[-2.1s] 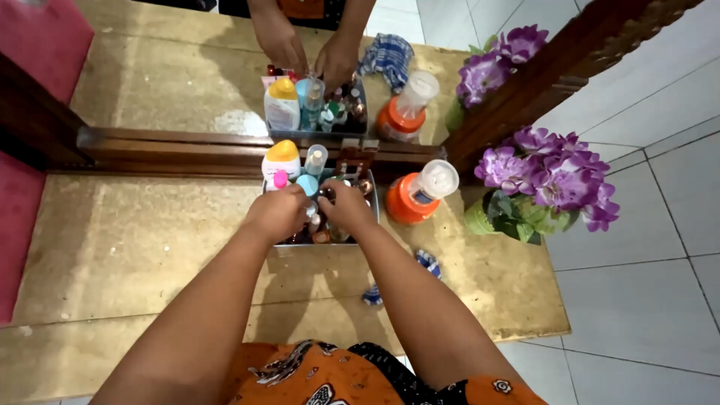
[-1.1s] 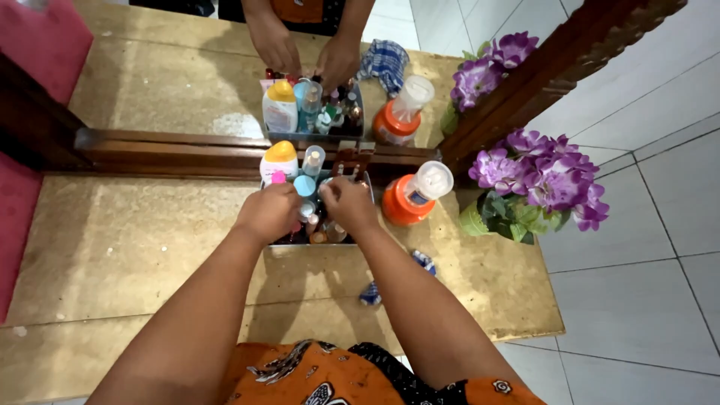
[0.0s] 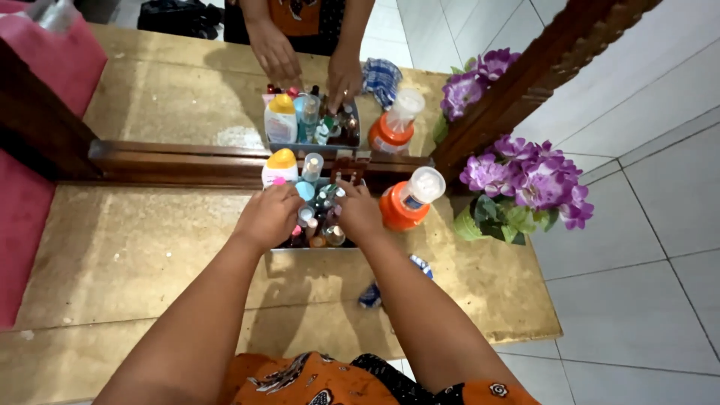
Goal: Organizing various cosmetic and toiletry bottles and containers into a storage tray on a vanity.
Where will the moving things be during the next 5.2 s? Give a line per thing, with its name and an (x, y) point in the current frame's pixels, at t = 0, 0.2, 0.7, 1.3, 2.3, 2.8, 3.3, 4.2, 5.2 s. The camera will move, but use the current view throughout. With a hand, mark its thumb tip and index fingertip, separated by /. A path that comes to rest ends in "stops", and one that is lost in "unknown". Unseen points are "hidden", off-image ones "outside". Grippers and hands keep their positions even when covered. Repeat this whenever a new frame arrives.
left hand: (294, 212)/(301, 205) (295, 204)/(303, 198) (302, 204)/(310, 197) (308, 203)/(315, 198) (304, 200)/(310, 194) (303, 200)/(310, 195) (306, 201)/(310, 196) (297, 206)/(303, 203) (336, 224)/(336, 227)
right hand: (334, 214)/(335, 202) (333, 216)/(331, 196) (331, 206)/(329, 188) (345, 187)/(339, 170) (329, 186)/(322, 180) (335, 189)/(326, 183) (334, 188)/(326, 183) (344, 191)/(338, 182) (351, 234)/(350, 230)

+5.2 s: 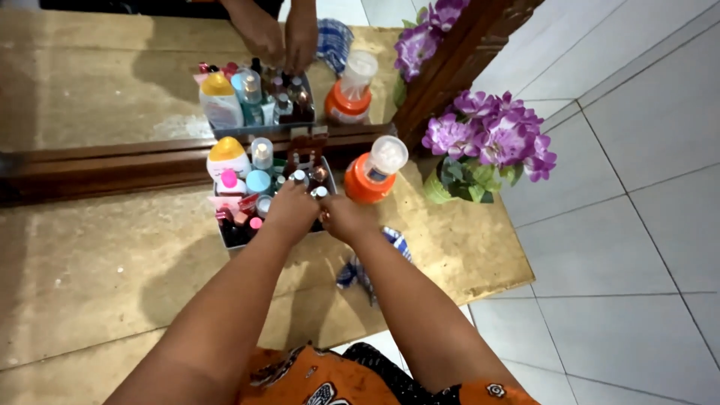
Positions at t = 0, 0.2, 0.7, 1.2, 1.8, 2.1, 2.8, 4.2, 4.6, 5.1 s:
left hand: (307, 210)/(308, 213) (305, 214)/(302, 216) (303, 216)/(303, 217) (303, 216)/(302, 217) (303, 216)/(301, 218) (302, 213)/(300, 213) (294, 196)/(294, 195) (300, 189)/(301, 186) (303, 181)/(303, 179) (297, 194)/(295, 184)
right hand: (324, 218)/(323, 214) (323, 219)/(322, 214) (327, 220)/(321, 210) (325, 226)/(330, 213) (328, 219)/(317, 214) (327, 216)/(317, 211) (321, 193)/(315, 184) (325, 175)/(325, 168) (317, 174)/(308, 164) (316, 173)/(315, 165)

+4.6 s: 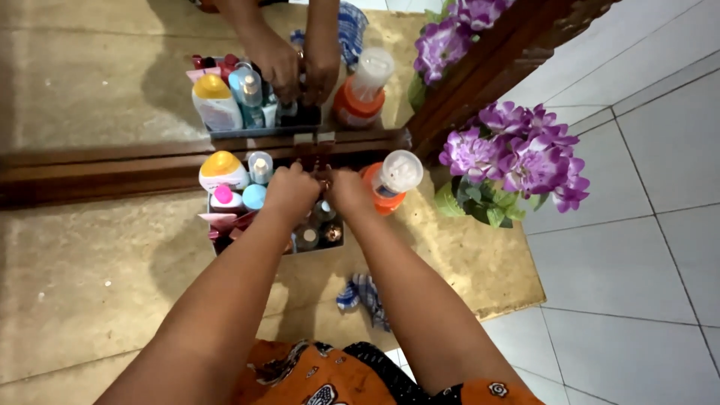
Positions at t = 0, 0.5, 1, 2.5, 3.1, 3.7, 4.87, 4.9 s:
clear bottle with white cap: hidden hidden hidden hidden hidden (304, 185) (306, 201) (306, 202)
left hand: (307, 194)/(307, 191) (300, 208)/(299, 196) (301, 194)/(300, 194) (301, 204)/(300, 198) (297, 205)/(297, 198) (281, 192)/(285, 191) (313, 224)/(299, 199) (312, 226)/(299, 200)
right hand: (323, 186)/(314, 174) (322, 185)/(321, 175) (322, 187)/(321, 177) (323, 189)/(327, 182) (310, 187)/(309, 183) (308, 184)/(306, 174) (338, 221)/(339, 194) (339, 225)/(340, 198)

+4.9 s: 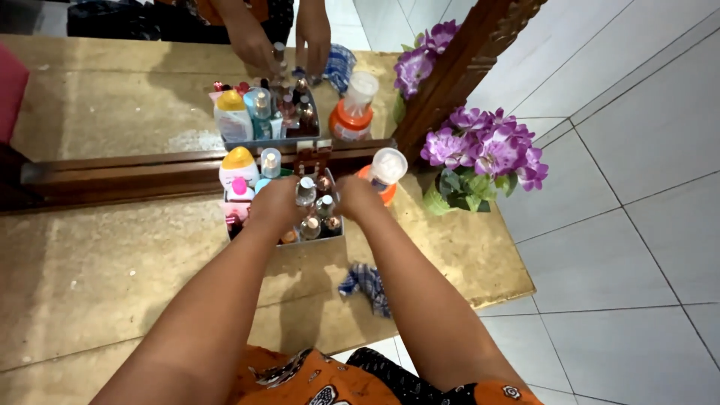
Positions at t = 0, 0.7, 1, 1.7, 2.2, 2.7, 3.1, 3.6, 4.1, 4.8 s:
clear bottle with white cap: (306, 191) (299, 203) (303, 198) (297, 180) (295, 182) (293, 182) (295, 183) (299, 183) (311, 190) (309, 195)
dark bottle with round copper cap: (332, 224) (337, 227) (336, 212) (311, 170) (308, 177) hidden hidden hidden hidden hidden
left hand: (312, 211)/(300, 191) (302, 224)/(290, 199) (308, 217)/(295, 196) (300, 196)/(290, 182) (300, 195)/(290, 180) (297, 191)/(292, 179) (297, 190)/(292, 175) (303, 195)/(295, 172) (323, 209)/(309, 185) (322, 211)/(304, 185)
right hand: (335, 215)/(335, 193) (334, 227)/(333, 221) (339, 203)/(341, 202) (303, 168)/(309, 167) (306, 179)/(308, 178) (306, 184)/(308, 184) (305, 189)/(306, 188) (310, 186)/(311, 172) (342, 196)/(345, 188) (340, 210)/(341, 192)

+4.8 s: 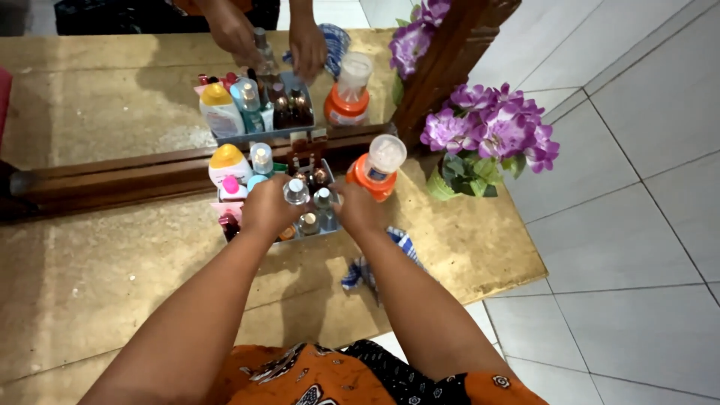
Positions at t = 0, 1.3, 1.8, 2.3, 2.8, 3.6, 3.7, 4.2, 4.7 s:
clear bottle with white cap: (296, 192) (291, 184) (292, 180) (295, 179) (299, 175) (314, 191) (315, 194) (315, 206) hidden
greenish glass bottle with silver cap: (323, 199) (324, 212) (322, 219) stops
left hand: (310, 209)/(290, 182) (297, 198)/(287, 173) (302, 201)/(285, 180) (309, 200)/(293, 181) (300, 209)/(289, 178) (291, 187)/(283, 172) (290, 189)/(284, 174) (289, 200)/(287, 184) (290, 198)/(283, 186)
right hand: (332, 206)/(332, 186) (324, 209)/(335, 205) (328, 222)/(333, 214) (306, 165)/(307, 165) (289, 169)/(307, 172) (313, 192)/(313, 176) (314, 198)/(314, 181) (318, 210)/(319, 196) (301, 233)/(289, 219)

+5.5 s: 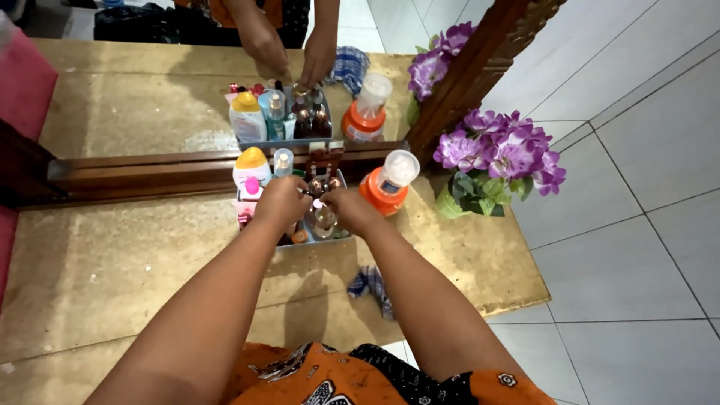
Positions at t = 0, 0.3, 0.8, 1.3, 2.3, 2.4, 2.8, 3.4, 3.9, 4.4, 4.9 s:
clear perfume bottle with gold cap: (324, 220) (322, 222) (324, 207) (313, 209) (305, 198) (306, 197) (308, 194) (307, 196) (312, 192) (307, 191) (309, 198)
purple bottle with pale pink cap: (317, 207) (317, 207) hidden hidden (322, 217) (323, 217) (321, 222) (323, 225) (323, 224) (323, 224) hidden
left hand: (308, 201)/(304, 188) (306, 200)/(306, 191) (313, 226)/(312, 212) (319, 222)/(312, 217) (311, 207)/(309, 199) (312, 204)/(309, 197) (312, 205)/(311, 194) (313, 206)/(309, 194) (316, 206)/(315, 186) (313, 203)/(309, 182) (312, 213)/(310, 190)
right hand: (330, 209)/(320, 200) (328, 212)/(319, 205) (330, 192)/(319, 186) (324, 187)/(314, 190) (320, 222)/(324, 211) (324, 212)/(322, 210) (325, 214)/(323, 211) (327, 221)/(328, 219) (329, 187)/(329, 175) (324, 223)/(324, 221) (321, 213)/(322, 208)

